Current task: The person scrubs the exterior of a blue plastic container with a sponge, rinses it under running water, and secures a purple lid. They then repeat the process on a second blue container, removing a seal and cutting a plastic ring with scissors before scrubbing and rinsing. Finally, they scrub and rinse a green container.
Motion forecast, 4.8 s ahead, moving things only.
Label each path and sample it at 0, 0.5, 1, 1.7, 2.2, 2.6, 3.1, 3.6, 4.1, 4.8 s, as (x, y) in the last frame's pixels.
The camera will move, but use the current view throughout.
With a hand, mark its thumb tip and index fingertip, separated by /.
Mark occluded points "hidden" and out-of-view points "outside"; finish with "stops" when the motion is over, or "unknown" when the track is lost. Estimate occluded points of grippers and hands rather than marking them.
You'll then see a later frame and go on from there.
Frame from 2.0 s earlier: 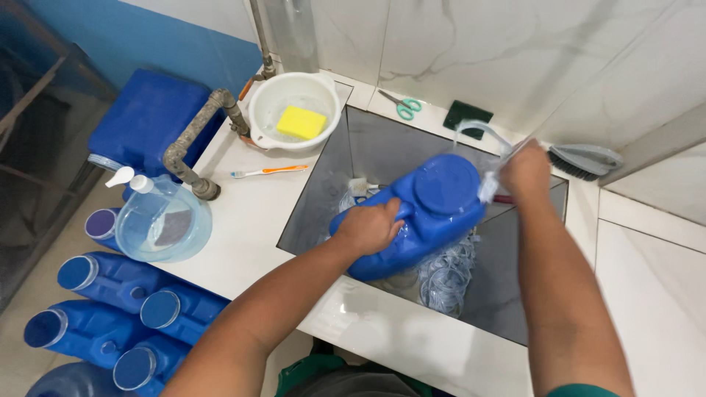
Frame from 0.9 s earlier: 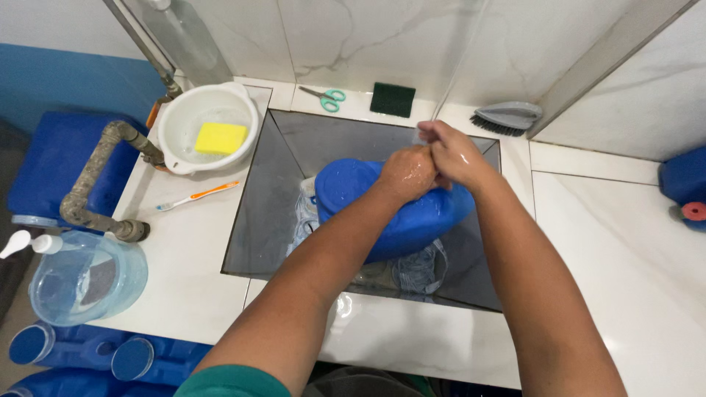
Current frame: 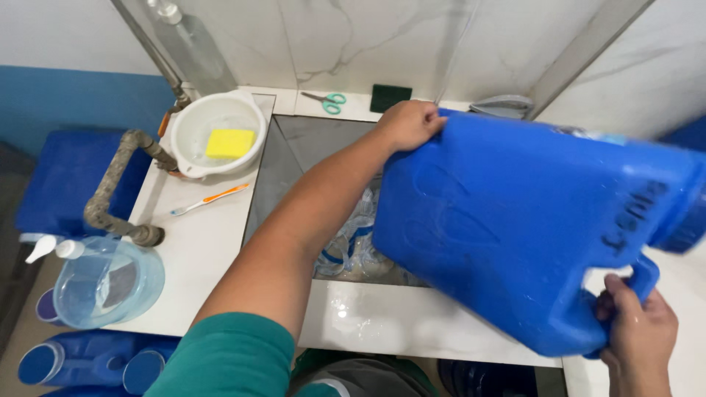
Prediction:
blue plastic water container with red tap: (529, 221) (533, 230) (512, 208) (385, 203) (393, 198) (383, 197) (382, 188) (366, 198) (401, 192) (389, 192)
round blue screw lid: (686, 215) (703, 258) (647, 212) (308, 209) (325, 189) (310, 190) (302, 222) (299, 194) (346, 154) (332, 164)
yellow sponge: (229, 143) (229, 143) (229, 143) (229, 143) (229, 143) (229, 143) (217, 136) (353, 46) (428, 160) hidden
left hand: (438, 117)/(427, 123) (472, 117)/(465, 101) (492, 165)/(480, 114) (373, 153)/(363, 158) (395, 140)/(383, 141) (382, 166)/(375, 142) (367, 203)/(352, 180) (366, 172)/(360, 144) (419, 150)/(418, 130) (397, 149)/(398, 130)
right hand: (612, 278)/(609, 288) (600, 312)/(600, 317) (563, 283)/(564, 289) (408, 110)/(403, 104) (416, 92)/(412, 89) (392, 89)/(392, 86) (233, 157)/(230, 124) (353, 55)/(359, 52) (416, 187)/(413, 171) (398, 180)/(397, 169)

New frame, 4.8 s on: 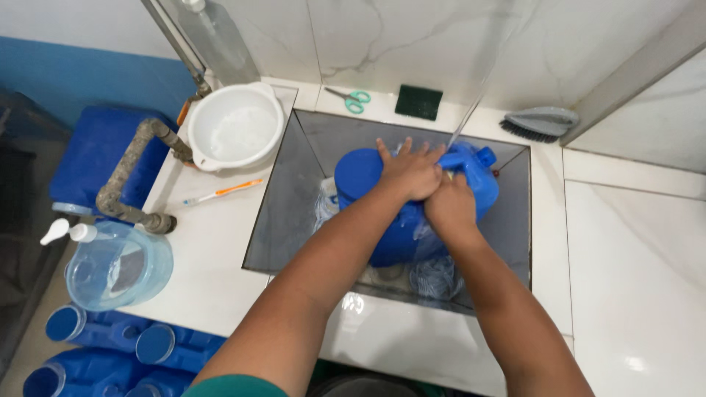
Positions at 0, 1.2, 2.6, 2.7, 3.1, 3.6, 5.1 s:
blue plastic water container with red tap: (417, 210) (430, 208) (423, 219) (430, 223) (397, 209) (386, 214) (427, 229)
round blue screw lid: (360, 173) (366, 170) (463, 167) (474, 190) (410, 140) (336, 147) (431, 145)
left hand: (432, 166)/(435, 144) (441, 166)/(435, 135) (427, 226)/(440, 190) (416, 220)/(427, 180) (381, 196)/(372, 164) (389, 189)/(367, 165) (456, 182)/(461, 149)
right hand: (428, 199)/(428, 187) (468, 121)/(465, 118) (459, 120)/(457, 114) (457, 116)/(455, 112) (458, 110)/(456, 109) (461, 104)/(461, 104) (448, 215)/(466, 214)

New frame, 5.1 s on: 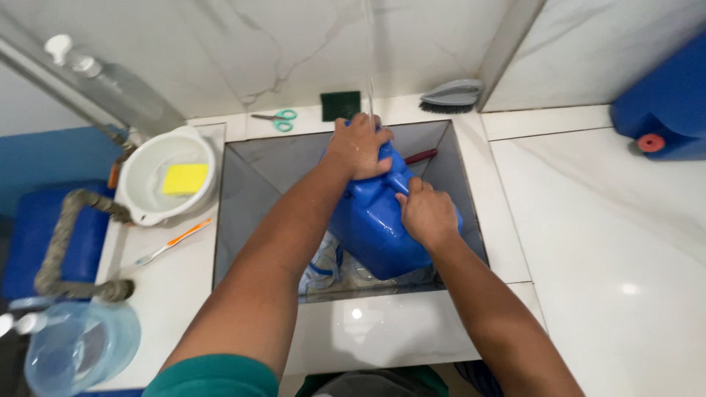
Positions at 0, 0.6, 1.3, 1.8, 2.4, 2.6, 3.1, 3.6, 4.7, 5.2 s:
blue plastic water container with red tap: (377, 215) (354, 227) (344, 231) (339, 237) (353, 216) (359, 215) (342, 217) (355, 220) (340, 149) (330, 147)
round blue screw lid: (355, 138) (290, 236) (274, 229) (264, 260) (277, 189) (265, 203) (205, 370) stops
left hand: (388, 165)/(385, 134) (288, 253)/(321, 200) (308, 241)/(283, 187) (279, 269)/(299, 197) (319, 181)/(276, 148) (311, 189)/(260, 152) (330, 210)/(306, 189) (373, 176)/(360, 153) (243, 198)/(256, 194) (162, 208)/(202, 191)
right hand: (391, 197)/(408, 191) (351, 222)/(358, 203) (340, 230)/(347, 210) (336, 228)/(340, 208) (349, 198)/(359, 176) (354, 183)/(368, 164) (344, 138)/(347, 141) (355, 100)/(352, 97) (340, 85)/(383, 51) (384, 153)/(370, 164)

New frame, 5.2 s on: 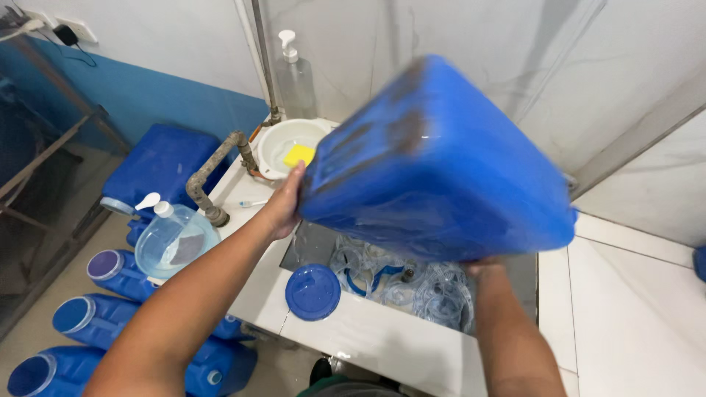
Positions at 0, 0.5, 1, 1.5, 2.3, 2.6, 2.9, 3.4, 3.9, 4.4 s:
blue plastic water container with red tap: (436, 176) (458, 119) (457, 209) (460, 222) (467, 215) (468, 229) (464, 234) (450, 247) (447, 228) (545, 265)
left hand: (305, 165)/(324, 168) (361, 161)/(328, 88) (456, 227)/(436, 160) (464, 243)/(462, 174) (471, 233)/(462, 164) (472, 247)/(472, 172) (463, 258)/(467, 184) (441, 264)/(443, 192) (429, 235)/(417, 171) (453, 281)/(491, 196)
right hand: (471, 201)/(451, 207) (476, 242)/(471, 235) (486, 103)/(484, 98) (463, 161)/(465, 150) (499, 132)/(493, 129) (477, 155)/(475, 155) (467, 168)/(457, 168) (447, 192)/(448, 178) (518, 196)/(526, 189) outside/(646, 322)

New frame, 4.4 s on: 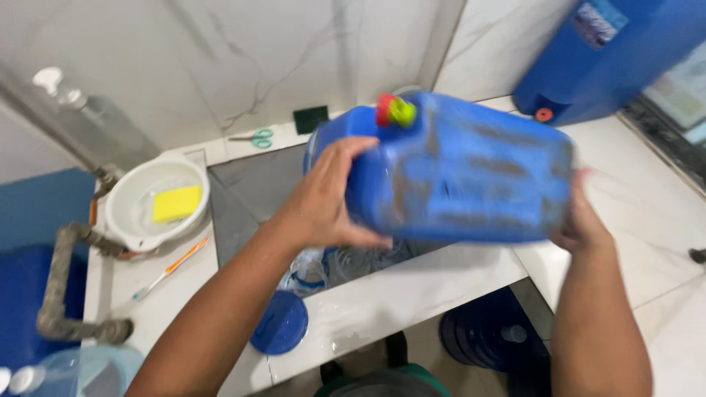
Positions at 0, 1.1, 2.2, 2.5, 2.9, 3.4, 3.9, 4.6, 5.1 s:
blue plastic water container with red tap: (441, 171) (596, 163) (606, 168) (582, 157) (570, 150) (583, 157) (576, 159) (581, 152) (587, 152)
round blue screw lid: (278, 322) hidden outside outside outside (690, 102) (675, 110) (686, 109) (700, 108)
right hand: (582, 166)/(525, 171) (583, 310)/(575, 298) outside outside/(674, 164) (617, 221)/(596, 211) (654, 163)/outside (657, 170)/(701, 101) outside/(699, 100) outside/(686, 117)

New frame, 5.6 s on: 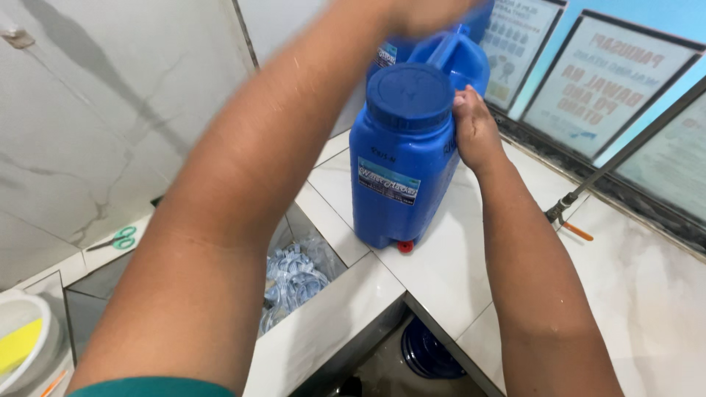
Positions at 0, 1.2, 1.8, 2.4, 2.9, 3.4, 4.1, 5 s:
blue plastic water container with red tap: (410, 149) (449, 123) (410, 154) hidden hidden hidden hidden hidden
round blue screw lid: (409, 93) (458, 72) hidden hidden hidden hidden hidden hidden
left hand: (475, 69)/(453, 18) (429, 232)/(418, 184) outside outside outside outside unknown
right hand: (461, 100)/(450, 99) (474, 247)/(467, 238) (350, 284)/(343, 286) unknown

